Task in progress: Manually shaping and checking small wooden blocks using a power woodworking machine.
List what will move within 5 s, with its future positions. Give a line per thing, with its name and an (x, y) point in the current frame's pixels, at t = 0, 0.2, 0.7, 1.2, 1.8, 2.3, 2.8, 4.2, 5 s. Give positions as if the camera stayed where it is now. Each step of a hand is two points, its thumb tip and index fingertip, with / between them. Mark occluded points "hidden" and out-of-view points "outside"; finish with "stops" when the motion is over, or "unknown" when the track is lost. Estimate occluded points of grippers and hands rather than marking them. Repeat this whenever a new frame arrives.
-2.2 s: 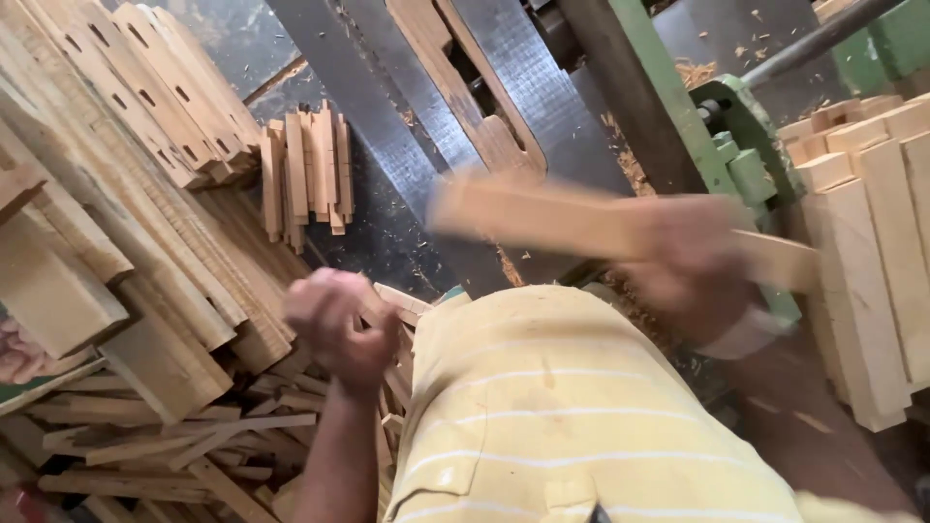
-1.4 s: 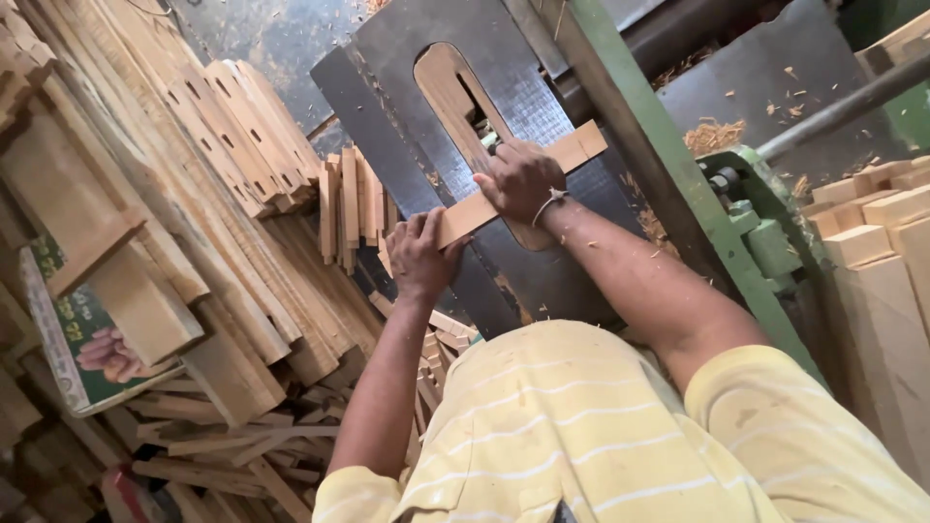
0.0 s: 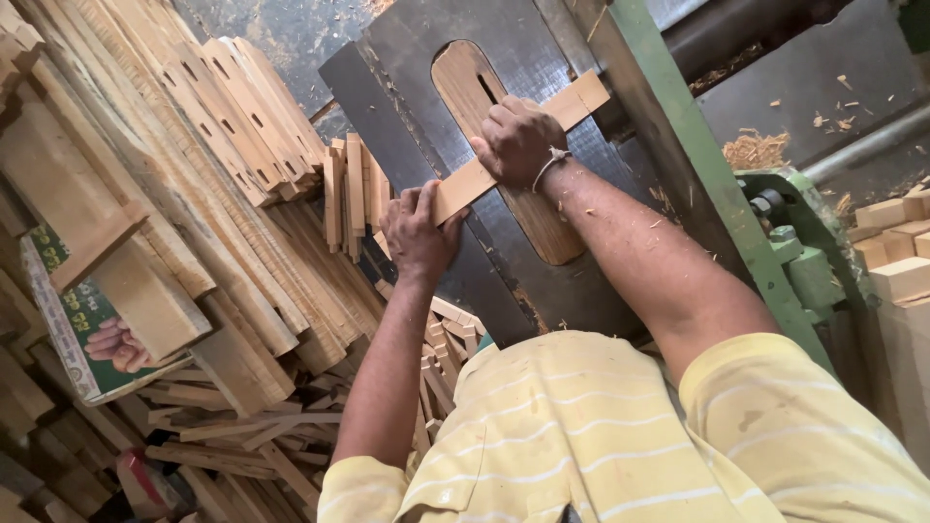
wooden block with tenon ends: (494, 163) (490, 160) (525, 227) (519, 198) (511, 179) (498, 161) (516, 210) (501, 240) (503, 196)
left hand: (466, 213)/(435, 182) (464, 213)/(433, 181) (492, 268)/(470, 234) (483, 244)/(459, 211) (478, 226)/(450, 193) (469, 211)/(437, 180) (482, 261)/(458, 228) (472, 276)/(442, 239) (478, 237)/(449, 206)
right hand: (472, 142)/(494, 141) (467, 139)/(489, 136) (506, 206)/(526, 200) (497, 182)/(514, 173) (488, 162)/(507, 157) (475, 146)/(494, 140) (495, 197)/(512, 188) (477, 251)/(497, 219) (478, 197)/(502, 171)

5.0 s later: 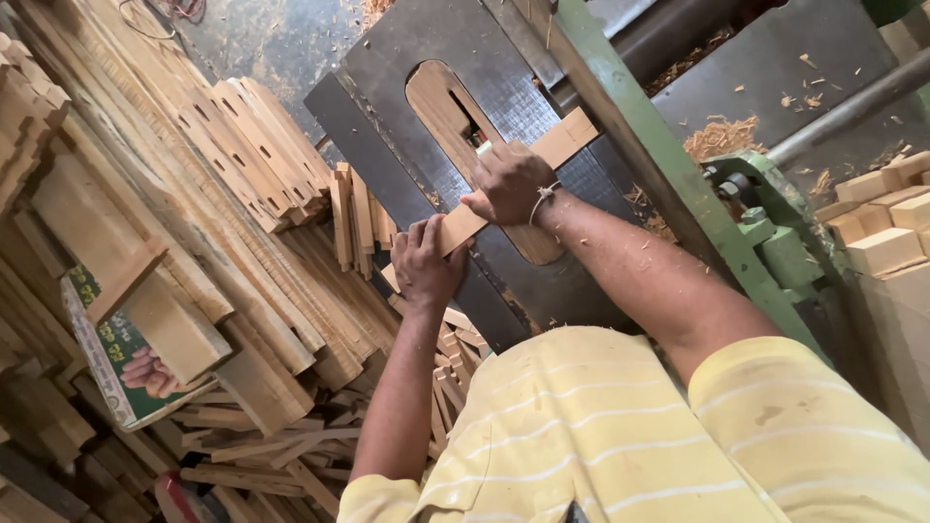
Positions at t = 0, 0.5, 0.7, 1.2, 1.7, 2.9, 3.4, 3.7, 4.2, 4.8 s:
wooden block with tenon ends: (490, 200) (486, 194) (486, 193) (486, 192) (483, 186) (505, 188) (499, 176) (490, 169) (515, 219) (492, 173)
left hand: (469, 243)/(438, 215) (468, 238)/(436, 213) (469, 238)/(435, 214) (469, 238)/(434, 215) (468, 235)/(435, 213) (479, 232)/(449, 203) (473, 222)/(440, 195) (468, 218)/(437, 190) (487, 256)/(458, 227) (469, 220)/(438, 189)
right hand: (465, 204)/(486, 177) (462, 200)/(483, 175) (461, 200)/(483, 174) (460, 196)/(481, 169) (457, 192)/(475, 166) (476, 193)/(501, 172) (468, 180)/(492, 160) (463, 176)/(487, 155) (488, 217)/(510, 195) (465, 174)/(486, 155)

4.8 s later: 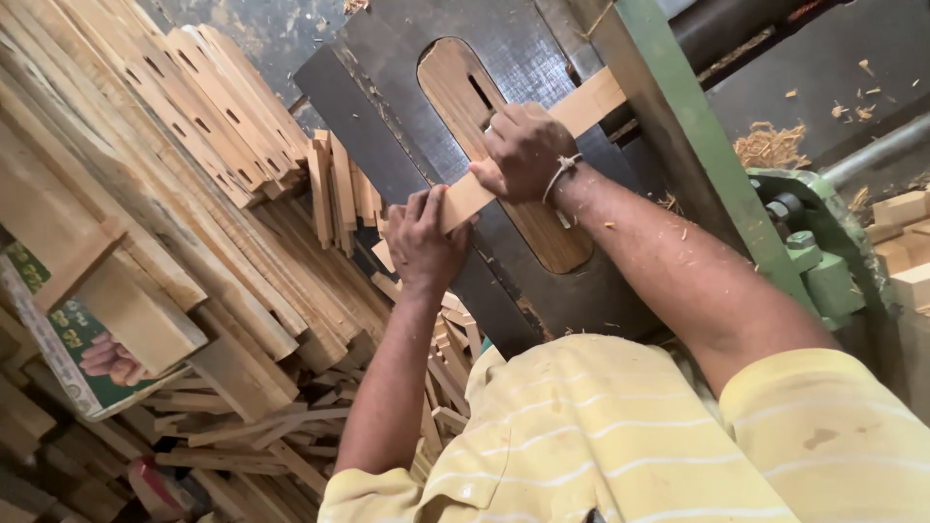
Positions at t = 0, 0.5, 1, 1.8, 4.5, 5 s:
wooden block with tenon ends: (504, 170) (464, 246) (449, 432) (461, 460) hidden hidden
left hand: (474, 219)/(443, 185) (438, 277)/(400, 256) (392, 429)/(377, 436) (401, 470)/(367, 446) (396, 334)/(381, 330) (399, 409)/(388, 410)
right hand: (474, 170)/(499, 150) (526, 258)/(547, 233) (644, 432)/(648, 418) (651, 481)/(667, 438) unknown

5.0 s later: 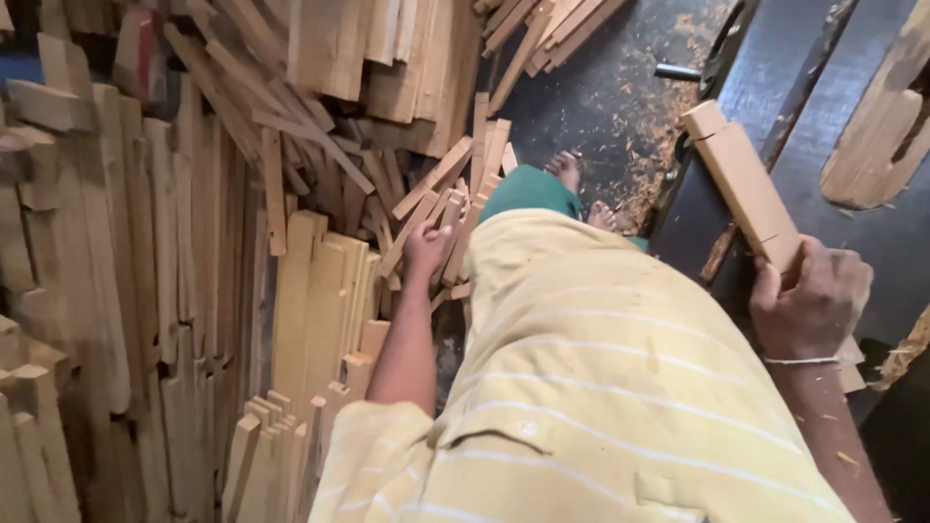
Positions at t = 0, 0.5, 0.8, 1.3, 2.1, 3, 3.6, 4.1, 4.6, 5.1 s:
wooden block with tenon ends: (770, 240) (769, 248) (785, 243) (767, 240) (783, 233) (865, 133) (884, 117) (890, 104) (840, 175) (874, 149)
left hand: (447, 233)/(432, 227) (409, 261)/(394, 260) (429, 283)/(416, 278) (446, 218)/(430, 201) (694, 236)/(700, 203) (768, 153)/(782, 93) (778, 136)/(791, 74) (776, 130)/(789, 70) (732, 188)/(746, 132) (766, 163)/(781, 109)
right hand: (772, 275)/(796, 270) (766, 275)/(794, 262) (780, 277)/(810, 267) (777, 254)/(797, 235) (770, 255)/(797, 232) (880, 107)/(912, 118) (902, 85)/outside (900, 67)/(929, 72) (857, 149)/(893, 138) (879, 121)/(914, 129)

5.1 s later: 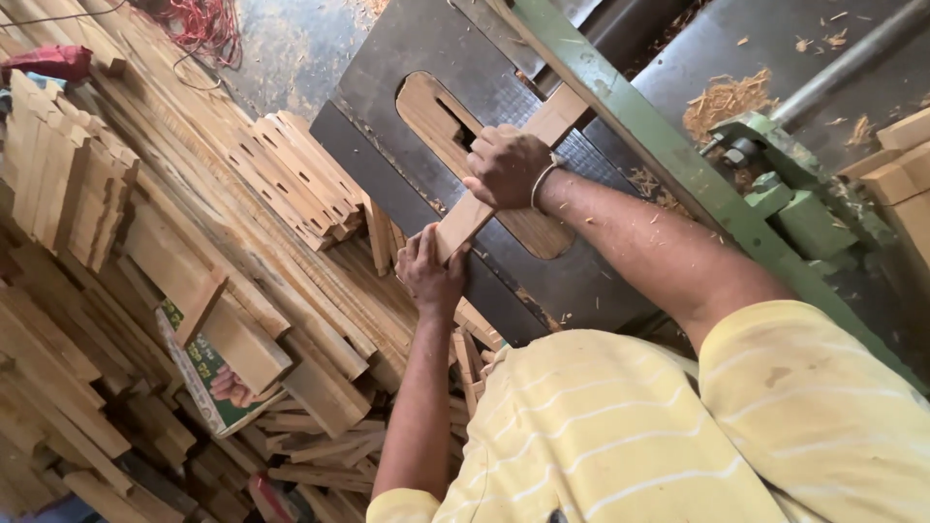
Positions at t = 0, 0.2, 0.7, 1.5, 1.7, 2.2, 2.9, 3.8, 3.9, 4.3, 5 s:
wooden block with tenon ends: (493, 189) (487, 178) (478, 169) (480, 180) (466, 172) (439, 182) (491, 206) (475, 179) (475, 178) (473, 174) (468, 185)
left hand: (466, 245)/(434, 225) (461, 239)/(429, 220) (456, 230)/(421, 213) (456, 236)/(422, 216) (449, 229)/(415, 210) (462, 242)/(422, 231) (473, 255)/(441, 232) (460, 231)/(425, 210) (460, 230)/(424, 210) (460, 228)/(425, 207) (456, 237)/(422, 218)
right hand: (467, 189)/(486, 171) (461, 182)/(480, 164) (453, 173)/(470, 154) (456, 174)/(474, 162) (443, 164)/(459, 151) (428, 193)/(434, 163) (469, 204)/(491, 180) (452, 176)/(473, 155) (451, 175)/(472, 154) (450, 172)/(468, 152) (450, 181)/(465, 160)

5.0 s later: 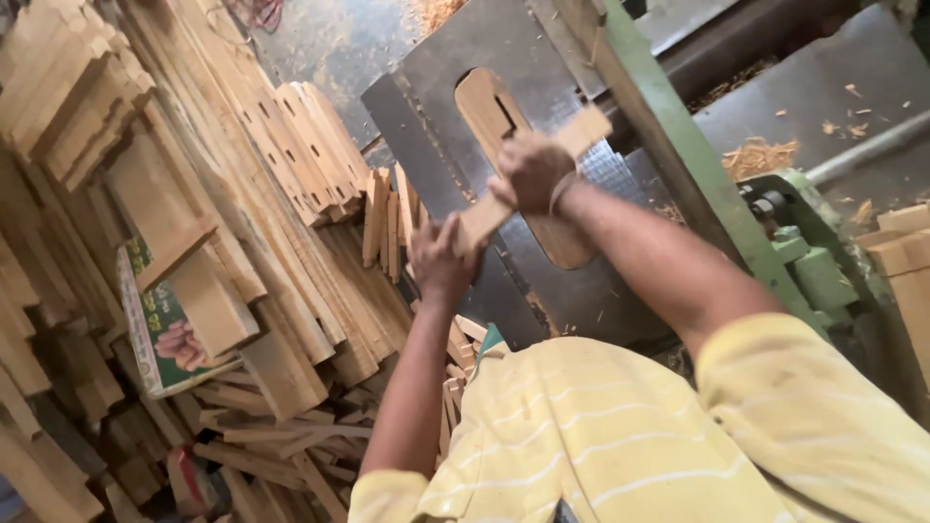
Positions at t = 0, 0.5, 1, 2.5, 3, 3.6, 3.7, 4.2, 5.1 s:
wooden block with tenon ends: (509, 196) (536, 212) (529, 180) (516, 157) (467, 368) (471, 386) (471, 385) (496, 390) (486, 365)
left hand: (485, 242)/(458, 217) (503, 254)/(477, 224) (493, 227)/(467, 197) (491, 208)/(463, 179) (411, 363)/(405, 366) (408, 373)/(405, 395) (408, 373)/(404, 395) (429, 390)/(421, 373) (456, 398)/(462, 411)
right hand: (494, 188)/(512, 173) (514, 203)/(537, 191) (505, 176)/(530, 163) (505, 154)/(523, 139) (625, 381)/(630, 353) (623, 407)/(627, 378) (624, 406)/(628, 379) (651, 353)/(621, 356) (635, 329)/(638, 322)

